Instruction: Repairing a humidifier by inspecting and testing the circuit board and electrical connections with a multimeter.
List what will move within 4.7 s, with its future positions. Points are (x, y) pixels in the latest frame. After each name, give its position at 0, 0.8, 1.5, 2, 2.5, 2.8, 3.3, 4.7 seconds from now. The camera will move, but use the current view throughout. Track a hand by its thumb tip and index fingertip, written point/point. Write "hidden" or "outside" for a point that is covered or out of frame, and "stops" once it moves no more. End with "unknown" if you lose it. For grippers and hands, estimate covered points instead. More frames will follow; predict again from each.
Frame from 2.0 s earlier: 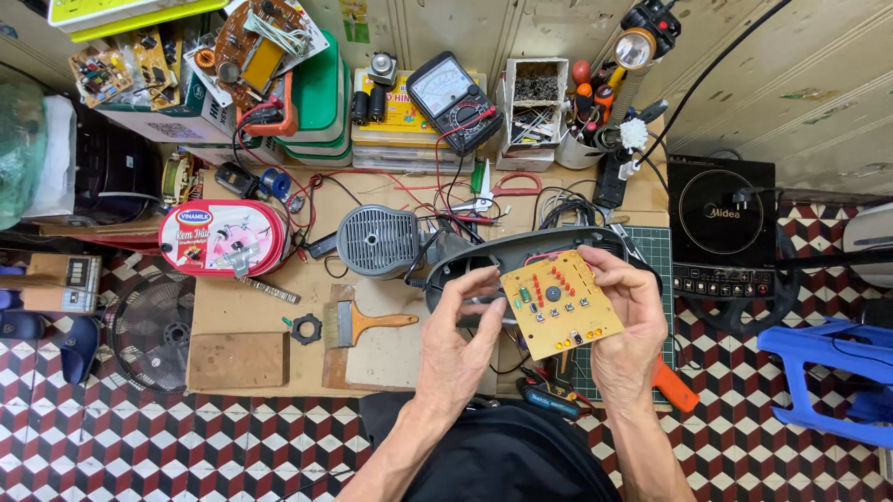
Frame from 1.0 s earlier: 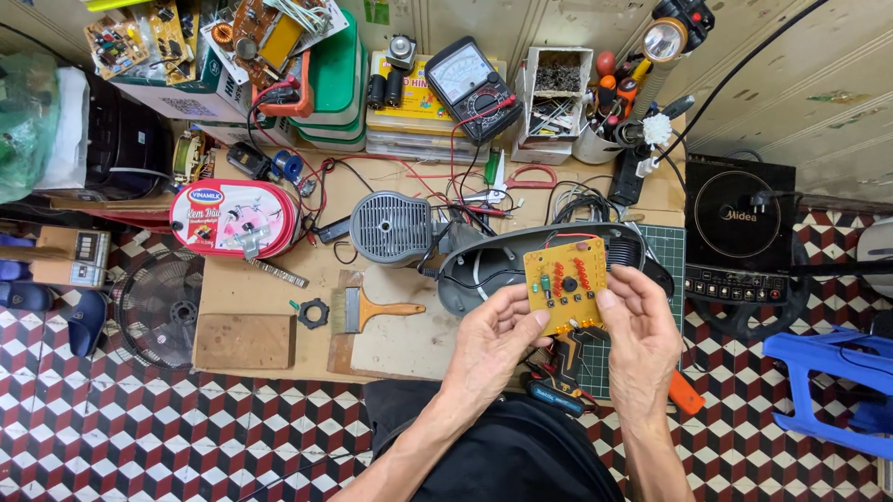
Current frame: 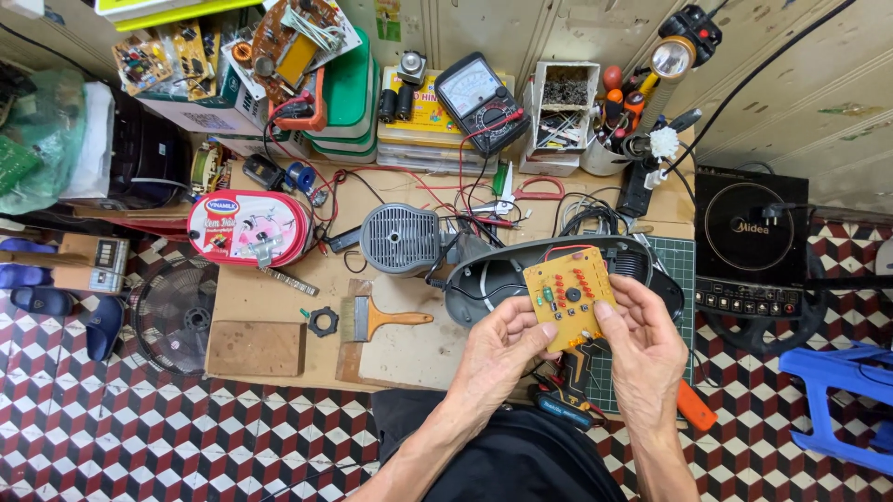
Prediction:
yellow and green circuit board: (572, 300) (544, 300) (529, 305) (525, 308) (526, 307) (527, 303) (534, 300) (541, 308)
left hand: (551, 326)/(555, 305) (503, 301)/(513, 267) (485, 299)/(508, 266) (483, 290)/(501, 262) (483, 290)/(503, 262) (487, 292)/(503, 263) (498, 300)/(508, 265) (507, 322)/(517, 302)
right hand: (602, 307)/(613, 275) (561, 348)/(563, 322) (544, 358)/(541, 334) (543, 364)/(537, 337) (543, 364)/(537, 340) (551, 356)/(544, 334) (561, 348)/(556, 327) (576, 335)/(576, 312)

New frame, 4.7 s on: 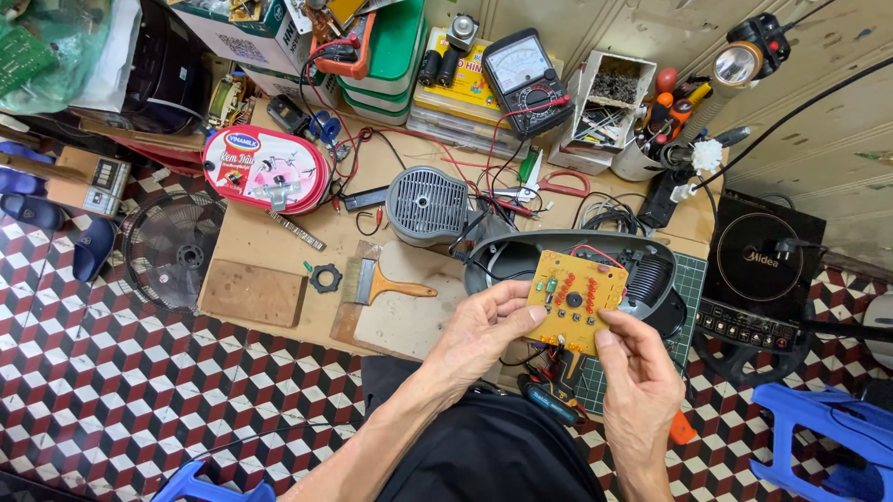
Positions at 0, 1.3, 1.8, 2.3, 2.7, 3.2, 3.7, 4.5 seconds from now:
yellow and green circuit board: (573, 303) (601, 298) (604, 297) (623, 299) (624, 309) (618, 312) (623, 305) (610, 275)
left hand: (540, 311)/(549, 293) (572, 319)/(586, 296) (584, 314)/(595, 293) (589, 323)/(600, 288) (579, 319)/(592, 288) (576, 318)/(589, 285) (578, 315)/(590, 279) (581, 263)/(586, 233)
right hand: (603, 336)/(606, 313) (580, 342)/(603, 303) (578, 342)/(612, 298) (659, 314)/(637, 291) (670, 306)/(638, 291) (661, 305)/(633, 292) (665, 298)/(634, 287) (615, 225)/(599, 246)

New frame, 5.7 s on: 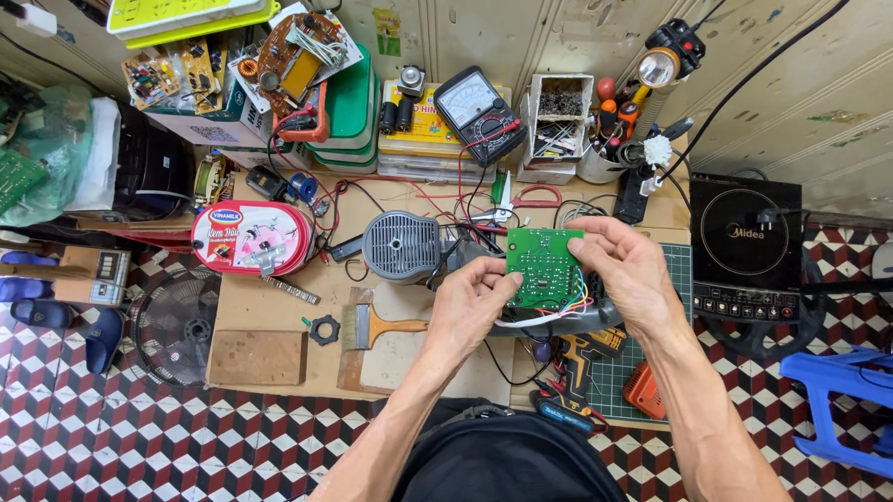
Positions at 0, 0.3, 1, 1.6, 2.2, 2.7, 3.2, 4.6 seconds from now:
yellow and green circuit board: (544, 268) (543, 271) (553, 308) (570, 307) (545, 277) (554, 280) (555, 281) (562, 290)
left hand: (516, 279)/(517, 275) (505, 291)/(504, 272) (511, 316)/(507, 294) (520, 311)/(518, 287) (514, 292)/(518, 279) (522, 290)/(524, 278) (526, 292)/(530, 290) (556, 341)/(544, 313)
right hand: (572, 246)/(567, 228) (582, 279)/(580, 256) (589, 362)/(590, 341) (604, 350)/(603, 328) (561, 243)/(564, 228) (573, 248)/(577, 238) (578, 253)/(581, 246) (594, 269)/(606, 263)

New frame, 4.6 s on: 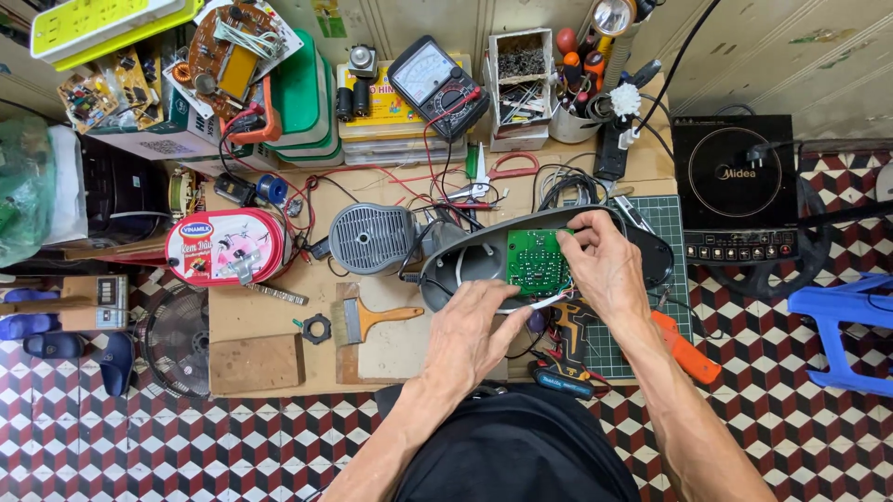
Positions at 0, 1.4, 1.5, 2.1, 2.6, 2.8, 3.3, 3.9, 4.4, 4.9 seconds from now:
stack of brown and white circuit boards: (233, 60) (233, 60) (233, 60) (233, 60) (233, 60) (233, 60) (216, 51) (257, 63) (253, 58) (240, 43)
left hand: (525, 315)/(511, 288) (455, 355)/(450, 356) (440, 368)/(444, 346) (370, 387)/(366, 385) (243, 272)/(248, 256) (206, 196)/(197, 182) (203, 86)/(173, 96) (201, 72)/(202, 81) (198, 70)/(212, 95) (204, 77)/(218, 89)
right hand: (561, 236)/(574, 228) (632, 315)/(608, 326) (588, 344)/(606, 305) (471, 379)/(467, 389) (438, 369)/(440, 338) (392, 343)/(392, 310) (244, 124)/(256, 114) (286, 25)/(297, 36) (243, 29)/(267, 31) (204, 17)/(220, 5)

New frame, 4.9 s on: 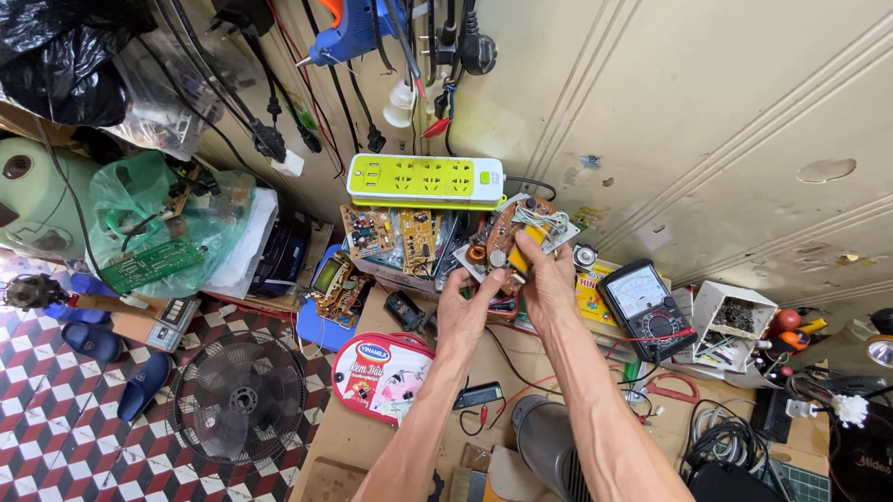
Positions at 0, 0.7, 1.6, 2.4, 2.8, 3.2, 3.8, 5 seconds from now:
stack of brown and white circuit boards: (518, 240) (558, 275) (541, 280) (522, 291) stops
orange digital multimeter: (504, 303) (492, 271) (474, 405) (377, 286) (133, 360) outside outside outside
left hand: (496, 274)/(482, 270) (480, 290)/(467, 280) (447, 447)/(456, 426) (366, 389)/(398, 370) (70, 448)/(144, 399) outside/(127, 467) outside outside
right hand: (525, 232)/(532, 218) (569, 263)/(573, 243) (539, 273)/(553, 246) (467, 469)/(451, 419) (697, 318)/(711, 315) outside outside outside

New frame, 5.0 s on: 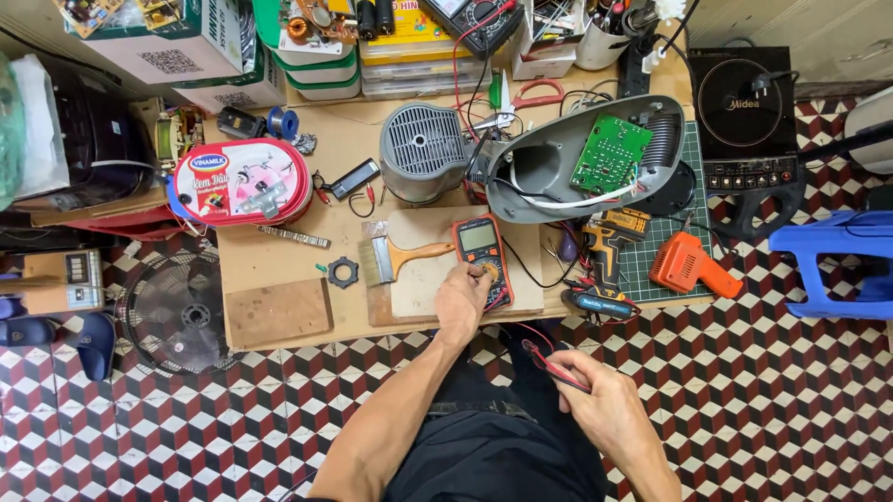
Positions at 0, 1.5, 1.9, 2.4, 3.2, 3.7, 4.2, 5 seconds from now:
orange digital multimeter: (481, 261) (491, 269) (491, 269) (484, 264) (487, 259) (489, 251) (493, 253) (498, 247)
red and black test probes: (561, 371) (593, 347) (545, 318) (380, 319) (568, 299) (603, 336) (607, 343) (593, 311)
left hand: (493, 275)/(481, 275) (555, 353)/(546, 388) (515, 346)/(533, 381) (389, 329)/(410, 323) (521, 326)/(508, 315) (498, 270)/(487, 266) (495, 271)/(493, 265) (537, 286)/(535, 288)
right hand: (557, 379)/(551, 366) (592, 338)/(597, 325) (552, 364)/(552, 349) (504, 282)/(509, 273) (552, 303)/(540, 308) (591, 337)/(577, 343) (595, 344)/(581, 352) (589, 322)/(568, 322)

